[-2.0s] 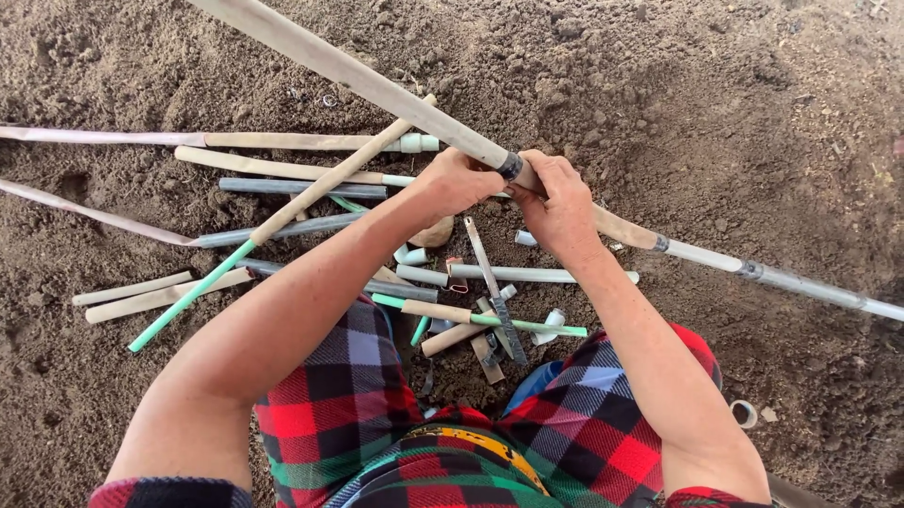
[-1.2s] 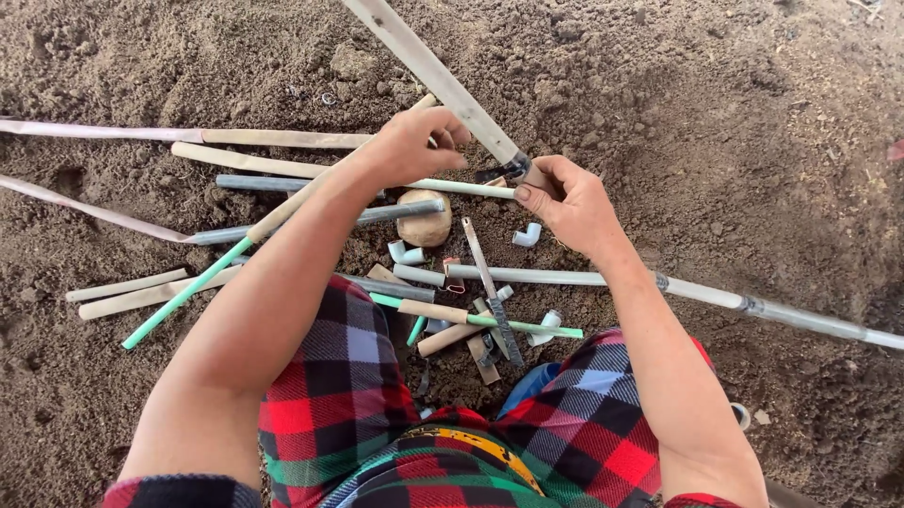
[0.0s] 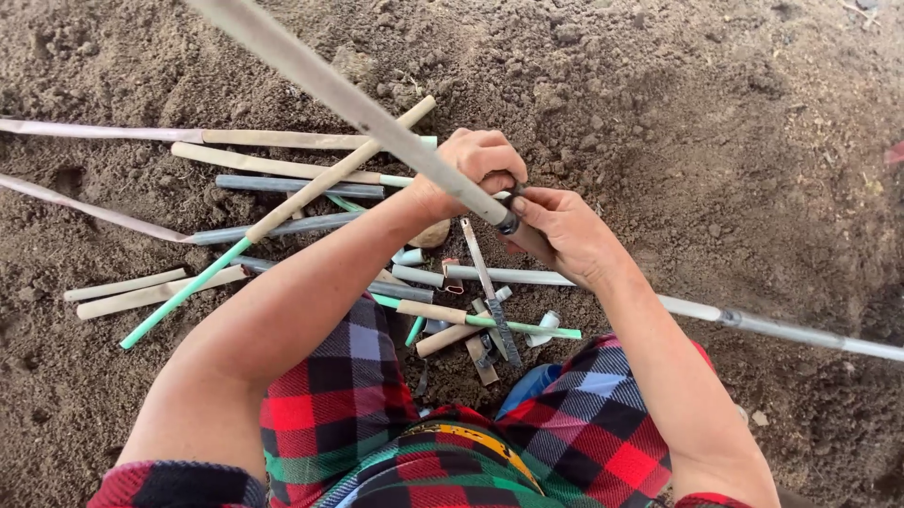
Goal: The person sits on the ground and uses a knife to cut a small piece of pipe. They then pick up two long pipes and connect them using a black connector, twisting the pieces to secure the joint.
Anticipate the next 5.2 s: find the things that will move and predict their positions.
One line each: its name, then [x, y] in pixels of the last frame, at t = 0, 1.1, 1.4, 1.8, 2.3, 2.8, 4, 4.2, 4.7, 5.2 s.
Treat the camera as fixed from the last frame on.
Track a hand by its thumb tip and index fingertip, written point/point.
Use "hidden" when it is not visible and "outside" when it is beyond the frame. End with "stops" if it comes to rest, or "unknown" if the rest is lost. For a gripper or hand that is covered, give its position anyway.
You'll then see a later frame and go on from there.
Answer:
long grey pipe with tan hose end: [689, 308] [688, 267] [690, 283] [679, 294] [678, 268] [689, 277] [721, 336] [678, 296] [683, 287] [687, 284]
pale straight PVC pipe: [360, 110] [404, 60] [419, 54] [432, 62] [416, 66] [411, 67] [328, 102] [335, 121] [344, 109] [395, 87]
long black rubber strip: [510, 209] [543, 159] [518, 180] [501, 186] [502, 168] [515, 167] [497, 185] [523, 193] [505, 174] [533, 171]
short dark rubber strip: hidden [649, 256] [649, 270] [638, 284] [637, 256] [646, 267] [676, 327] [665, 312] [641, 279] [645, 274]
left hand: [517, 181]/[520, 178] [516, 157]/[515, 141] [516, 146]/[513, 136] [513, 161]/[508, 149] [511, 151]/[504, 139] [520, 180]/[502, 144] [510, 153]/[513, 134] [532, 156]/[529, 137] [473, 117]/[462, 99] [506, 196]/[517, 167]
right hand: [511, 200]/[505, 205] [560, 161]/[548, 165] [521, 203]/[511, 193] [467, 233]/[462, 216] [424, 293]/[427, 295] [514, 198]/[523, 171] [510, 236]/[499, 225] [503, 202]/[497, 222] [503, 173]/[494, 185] [543, 150]/[539, 147]

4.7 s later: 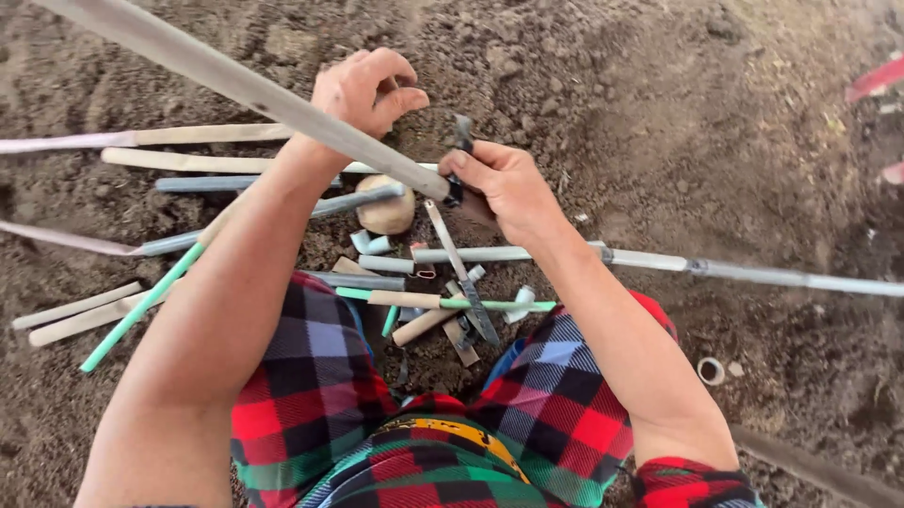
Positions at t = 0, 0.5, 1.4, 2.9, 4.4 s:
long grey pipe with tan hose end: [650, 260] [655, 256] [653, 264] [668, 263] [674, 276]
pale straight PVC pipe: [275, 103] [324, 75] [338, 49] [371, 50] [355, 92]
long black rubber strip: [459, 158] [493, 151] [467, 193] [448, 171] [416, 225]
short dark rubber strip: [607, 255] [613, 249] [611, 255] [626, 254] [637, 270]
left hand: [422, 99]/[408, 81] [463, 181]/[472, 148] [453, 133]/[449, 121] [459, 165]/[455, 147] [421, 213]/[419, 200]
right hand: [457, 157]/[449, 171] [500, 127]/[497, 125] [447, 209]/[437, 205] [477, 170]/[493, 139] [465, 190]/[482, 170]

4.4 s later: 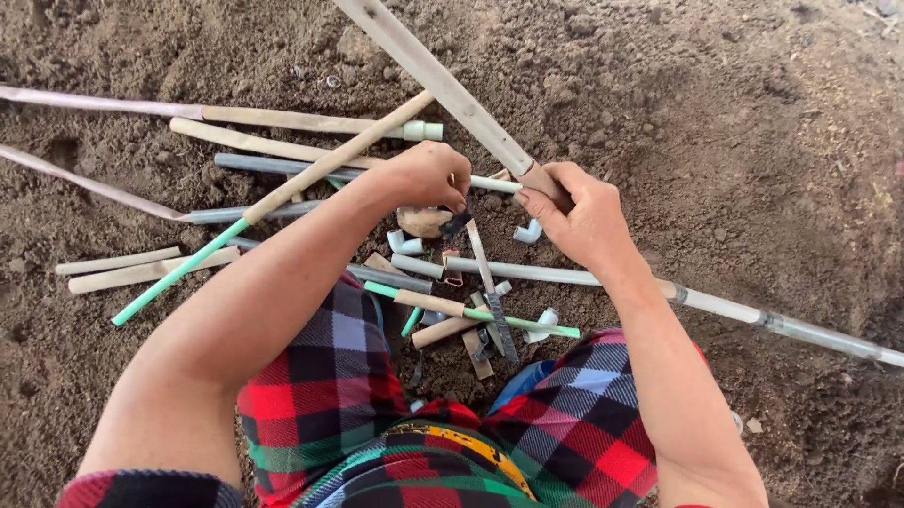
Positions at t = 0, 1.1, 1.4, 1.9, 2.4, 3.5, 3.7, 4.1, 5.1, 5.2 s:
long grey pipe with tan hose end: [718, 306] [715, 304] [712, 277] [703, 269] [697, 275] [698, 259] [700, 236] [636, 222] stops
pale straight PVC pipe: [438, 82] [415, 73] [411, 53] [370, 46] [283, 93] [334, 87] stops
short dark rubber strip: [679, 295] [672, 292] [666, 264] [659, 255] [658, 258] [610, 206] [601, 196] [525, 176] stops
left hand: [462, 210]/[461, 197] [519, 171]/[514, 158] [512, 144]/[503, 147] outside/[370, 45] [246, 23]/[287, 54] [503, 122]/[505, 120] [410, 32]/[421, 36] [463, 89]/[458, 121] [531, 153]/[505, 190] [530, 151]/[505, 191]
right hand: [519, 193]/[537, 176] [515, 206]/[529, 184] [520, 210]/[530, 189] [528, 197]/[541, 198] [537, 188]/[551, 197] [545, 218]/[548, 194] [588, 219]/[604, 218] [533, 197]/[559, 198] [529, 195]/[548, 175] [529, 195]/[546, 174]

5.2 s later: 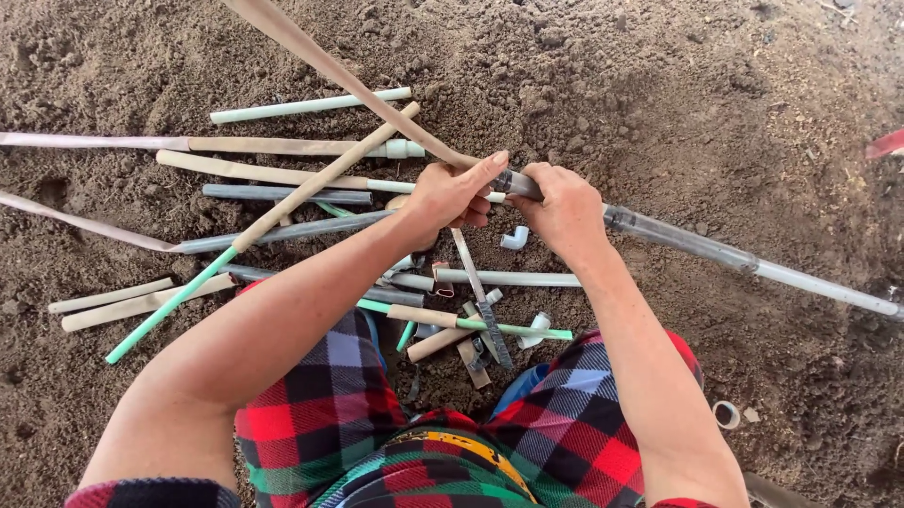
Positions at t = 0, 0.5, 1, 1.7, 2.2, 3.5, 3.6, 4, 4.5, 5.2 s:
long grey pipe with tan hose end: [607, 214] [608, 215] [610, 212] [603, 209] [615, 211] [645, 231] [645, 233] [638, 257] [648, 276] [617, 254]
short dark rubber strip: [503, 181] [502, 178] [504, 175] [503, 174] [506, 173] [520, 193] [519, 194] [502, 195] [504, 211] [511, 200]
left hand: [505, 155]/[486, 195] [497, 196]/[490, 198] [497, 178]/[490, 192] [493, 173]/[487, 188] [486, 186]/[483, 195] [499, 216]/[493, 209] [502, 213]/[495, 207] [501, 169]/[500, 167] [515, 181]/[509, 166] [485, 248]/[503, 194]
right hand: [510, 198]/[525, 178] [510, 201]/[524, 179] [513, 195]/[527, 174] [517, 190]/[527, 170] [517, 191]/[523, 175] [529, 215]/[543, 192] [528, 217]/[543, 196] [525, 235]/[541, 228] [513, 217]/[508, 218] [511, 197]/[516, 194]

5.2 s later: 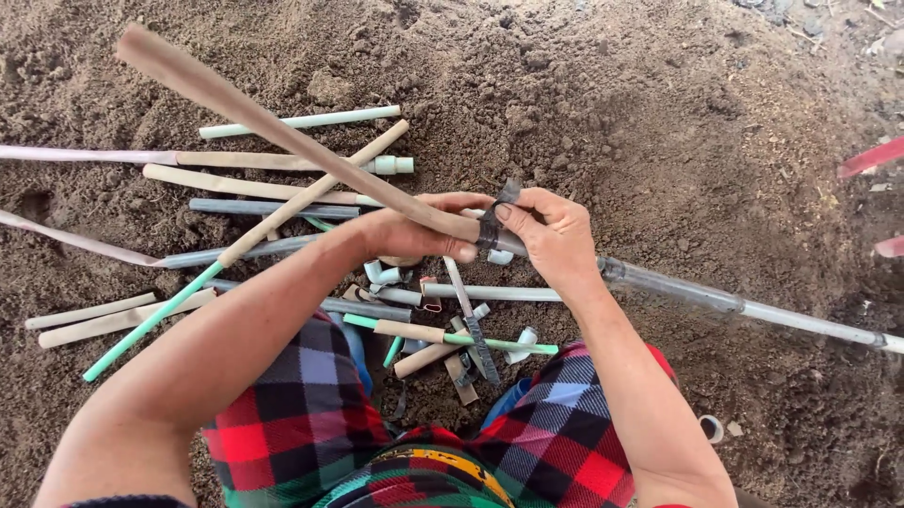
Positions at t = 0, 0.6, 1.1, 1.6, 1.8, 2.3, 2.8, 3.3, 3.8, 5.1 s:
long grey pipe with tan hose end: [600, 265] [577, 216] [544, 185] [533, 177] [537, 177] [535, 180] [536, 179] [538, 179] [535, 180] [575, 213]
short dark rubber strip: [497, 212] [489, 219] [453, 262] [462, 254] [469, 245] [485, 223] [497, 230] [508, 237] [467, 261] [467, 261]
black rubber strip: hidden hidden [464, 149] [462, 143] [464, 144] [464, 148] [464, 147] [462, 148] [463, 150] [475, 176]
left hand: [472, 258]/[491, 206] [497, 174]/[505, 164] [452, 120]/[453, 141] [450, 125]/[456, 145] [452, 125]/[459, 143] [453, 128]/[459, 152] [454, 128]/[456, 152] [453, 129]/[455, 152] [456, 133]/[458, 153] [470, 169]/[487, 139]
right hand: [498, 209]/[502, 206] [491, 243]/[490, 255] [471, 265]/[461, 270] [464, 269]/[472, 266] [464, 259]/[485, 266] [479, 249]/[492, 245] [505, 240]/[508, 238] [518, 246]/[525, 240] [525, 212]/[530, 205] [478, 171]/[478, 160]

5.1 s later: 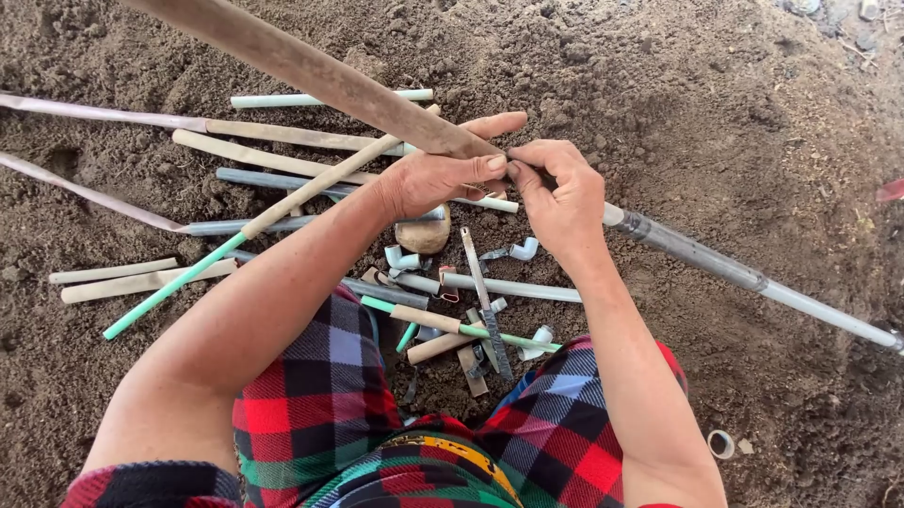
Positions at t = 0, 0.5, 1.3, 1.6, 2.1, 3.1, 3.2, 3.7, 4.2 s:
long grey pipe with tan hose end: [610, 214] [624, 228] [640, 238] [630, 235] [632, 230] [615, 222] [607, 227] [576, 239] [593, 253]
black rubber strip: [510, 168] [514, 179] [521, 184] [521, 193] [518, 183] hidden hidden [498, 180] [495, 230]
left hand: [508, 160]/[525, 131] [508, 174]/[525, 135] [519, 186]/[529, 171] [496, 232]/[516, 188] [508, 198]/[512, 183] [524, 202]/[526, 203] [515, 178]/[519, 179] [490, 126]/[491, 133] [438, 228]/[433, 219]
right hand: [513, 163]/[514, 152] [544, 136]/[534, 150] [541, 158]/[531, 180] [542, 230]/[546, 210] [537, 212]/[545, 202] [524, 201]/[539, 185] [515, 207]/[527, 192] [483, 219]/[510, 194] [504, 216]/[512, 202]

